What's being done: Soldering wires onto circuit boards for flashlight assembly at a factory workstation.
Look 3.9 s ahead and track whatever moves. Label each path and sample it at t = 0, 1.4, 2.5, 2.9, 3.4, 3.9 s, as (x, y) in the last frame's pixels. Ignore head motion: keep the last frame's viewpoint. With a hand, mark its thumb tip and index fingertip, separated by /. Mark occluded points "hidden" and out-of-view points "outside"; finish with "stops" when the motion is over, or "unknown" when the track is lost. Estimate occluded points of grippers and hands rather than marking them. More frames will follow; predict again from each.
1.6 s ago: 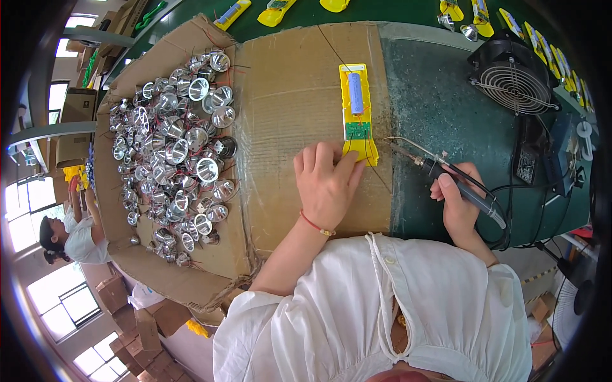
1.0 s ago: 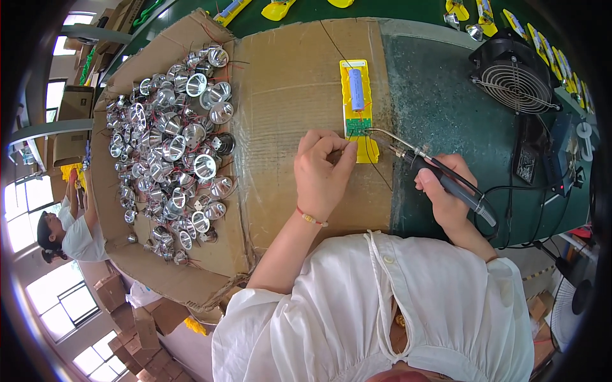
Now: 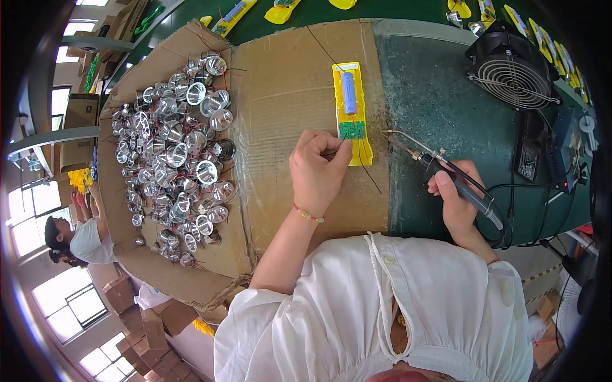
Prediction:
soldering iron with solder feed tube: (449, 179) (462, 169) (427, 175) (422, 169) (428, 169) (431, 173)
yellow flashlight housing with battery and circuit board: (343, 3) (346, 102) outside stops
silver reflector cup with wires: hidden (210, 61) (318, 158) (319, 158) stops
left hand: (346, 142)/(341, 144) (342, 125)/(318, 101) (339, 145)/(335, 149) (337, 139)/(332, 143) (336, 137)/(331, 144) (344, 147)/(340, 148)
right hand: (438, 172)/(443, 167) (449, 157)/(450, 154) (411, 170)/(419, 165) (404, 162)/(412, 158) (414, 161)/(418, 157) (414, 166)/(421, 162)

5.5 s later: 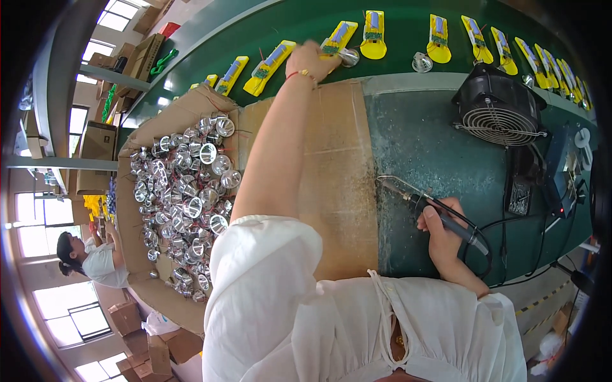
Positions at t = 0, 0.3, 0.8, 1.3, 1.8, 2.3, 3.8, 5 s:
soldering iron with solder feed tube: (438, 214) (445, 215) (443, 219) (409, 229) (404, 224) (405, 221) (430, 221) (442, 212)
yellow flashlight housing with battery and circuit board: (337, 40) (331, 129) (334, 182) stops
silver reflector cup with wires: (225, 126) (225, 126) (263, 176) (315, 240) hidden hidden hidden (356, 67)
left hand: (338, 52)/(321, 49) (335, 152)/(311, 138) (249, 125)/(248, 125) (322, 202)/(322, 203) (326, 202)/(324, 205) (325, 201)/(323, 204) (329, 201)/(326, 203) (299, 98)/(276, 77)
right hand: (427, 206)/(432, 204) (429, 204)/(433, 202) (429, 208)/(432, 205) (394, 223)/(402, 218) (387, 218)/(394, 213) (389, 215)/(395, 212) (417, 212)/(420, 209) (430, 200)/(432, 200)

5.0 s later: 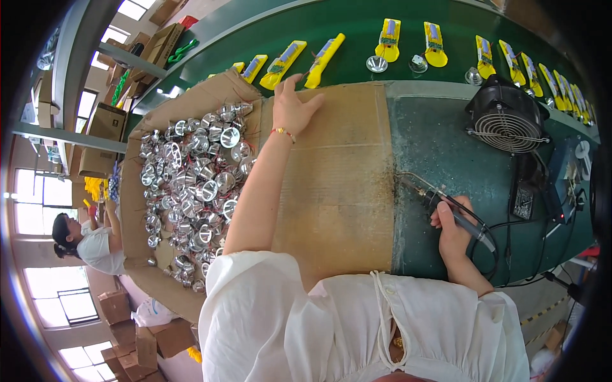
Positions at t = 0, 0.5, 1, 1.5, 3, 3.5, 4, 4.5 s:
soldering iron with solder feed tube: (452, 213) (452, 215) (455, 218) (455, 214) (425, 227) (411, 228) (423, 230) (419, 232)
yellow flashlight housing with battery and circuit board: (324, 60) (336, 59) (336, 89) (348, 184) stops
silver reflector cup with wires: (229, 138) (229, 138) (229, 138) hidden (336, 234) stops
left hand: (320, 97)/(300, 75) (328, 85)/(325, 78) (338, 117)/(340, 111) (245, 138)/(241, 130) (340, 205)/(338, 208) stops
right hand: (441, 201)/(443, 201) (438, 205)/(441, 205) (440, 204)/(442, 203) (444, 200)/(444, 201) (409, 220)/(415, 215) (395, 222)/(401, 217) (408, 224)/(415, 219) (405, 227)/(412, 222)

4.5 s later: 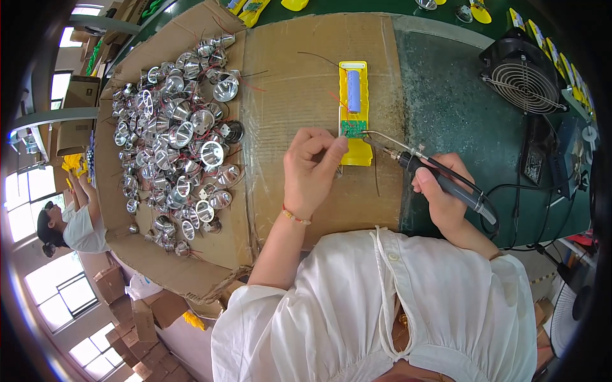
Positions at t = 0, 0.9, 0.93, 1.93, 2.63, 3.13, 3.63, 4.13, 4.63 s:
soldering iron with solder feed tube: (434, 176) (441, 172) (442, 172) (463, 164) (486, 159) (429, 176) (428, 173) (441, 175) (444, 178)
yellow flashlight housing with battery and circuit board: (295, 4) (295, 4) (295, 4) outside (348, 120) stops
silver reflector cup with wires: (338, 172) (339, 181) (338, 181) (382, 6) stops
left hand: (340, 142)/(338, 143) (350, 146)/(344, 147) (350, 146)/(344, 147) (323, 9)/(306, 3) (256, 75)/(258, 76) (339, 155)/(334, 159) (340, 154)/(334, 157) (339, 154)/(333, 159) (350, 176)/(346, 168)
right hand: (419, 169)/(426, 164) (428, 161)/(431, 155) (428, 161)/(431, 154) (447, 149)/(451, 148) (477, 144)/(478, 142) (414, 172)/(422, 166) (409, 167)/(416, 163) (424, 167)/(429, 161) (428, 170)/(433, 165)

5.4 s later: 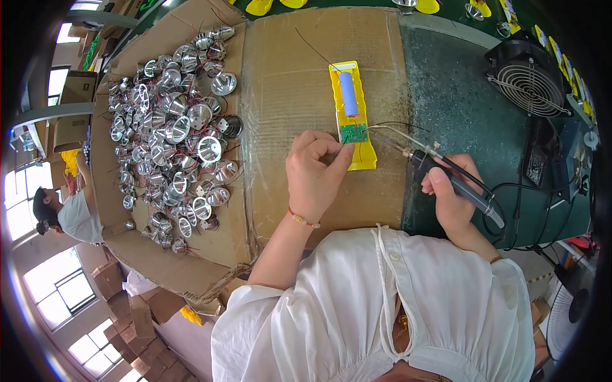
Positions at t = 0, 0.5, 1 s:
soldering iron with solder feed tube: (447, 176) (468, 169) (473, 168)
left hand: (347, 147)/(341, 149) (340, 148)/(329, 145) (349, 168)/(344, 154)
right hand: (432, 169)/(437, 163) (456, 156)/(458, 152) (460, 154)/(462, 150)

